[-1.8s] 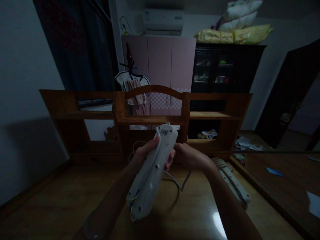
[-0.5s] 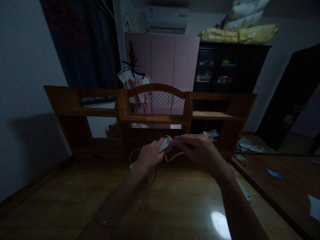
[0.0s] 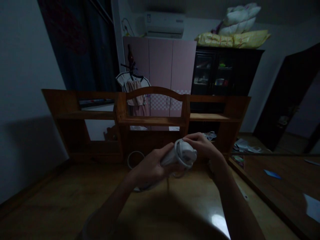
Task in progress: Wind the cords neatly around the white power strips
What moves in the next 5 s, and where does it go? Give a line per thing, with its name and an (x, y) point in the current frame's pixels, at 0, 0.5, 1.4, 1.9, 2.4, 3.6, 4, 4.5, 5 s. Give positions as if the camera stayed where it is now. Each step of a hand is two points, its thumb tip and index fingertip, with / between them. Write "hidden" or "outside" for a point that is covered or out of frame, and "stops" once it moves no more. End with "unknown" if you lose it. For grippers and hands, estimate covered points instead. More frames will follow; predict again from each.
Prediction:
white power strip with cord: (167, 162) (149, 153) (155, 157) (172, 167) (156, 159) (157, 159) (172, 166) (172, 169) (165, 159)
left hand: (184, 166)/(183, 151) (159, 136)/(156, 136) (168, 158)/(168, 143) (188, 176)/(187, 160) (169, 146)/(164, 141) (170, 162)/(171, 149) (180, 173)/(182, 158) (182, 177)/(180, 172) (175, 161)/(173, 142)
right hand: (184, 141)/(182, 145) (172, 144)/(174, 149) (177, 146)/(176, 148) (184, 143)/(183, 148) (169, 144)/(171, 151) (176, 151)/(176, 153) (181, 152)/(180, 150) (178, 145)/(180, 143) unknown

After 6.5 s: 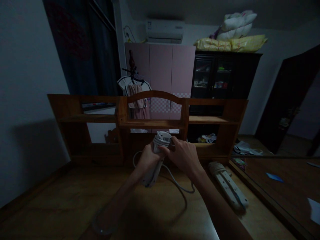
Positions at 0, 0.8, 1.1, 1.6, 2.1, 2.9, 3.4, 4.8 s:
white power strip with cord: (157, 159) (160, 160) (160, 162) (160, 163) (142, 149) (155, 161) (172, 166) (157, 162)
left hand: (166, 151)/(164, 145) (169, 152)/(158, 137) (168, 152)/(162, 142) (169, 154)/(165, 144) (151, 137)/(144, 132) (166, 161)/(169, 147) (176, 171)/(184, 146) (168, 150)/(164, 147)
right hand: (162, 147)/(172, 146) (164, 146)/(175, 148) (164, 147)/(175, 149) (164, 147)/(175, 150) (174, 147)/(175, 150) (169, 157)/(169, 161) (189, 139)/(186, 141) (175, 152)/(174, 156)

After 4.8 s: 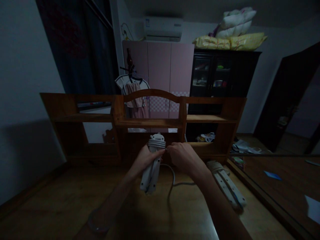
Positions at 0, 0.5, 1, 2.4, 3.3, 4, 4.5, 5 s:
white power strip with cord: (153, 163) (152, 158) (141, 152) (158, 153) (156, 156) (158, 157) (159, 152) (159, 148)
left hand: (164, 150)/(161, 147) (163, 157)/(155, 146) (149, 148)/(140, 140) (171, 154)/(158, 133) (153, 138)/(158, 136) (157, 143)/(152, 133) (170, 154)/(148, 127) (167, 153)/(150, 127)
right hand: (172, 152)/(171, 156) (172, 161)/(169, 162) (159, 159)/(160, 163) (169, 145)/(168, 148) (162, 148)/(167, 153) (164, 146)/(171, 152) (165, 146)/(175, 153) (164, 146)/(174, 154)

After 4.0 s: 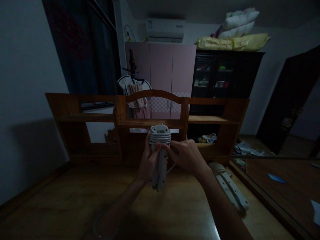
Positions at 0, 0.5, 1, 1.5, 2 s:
white power strip with cord: (159, 157) (161, 153) (160, 149) (160, 147) (157, 148)
left hand: (159, 144)/(154, 133) (172, 155)/(150, 128) (169, 153)/(152, 127) (169, 156)/(145, 128) (166, 151)/(150, 126)

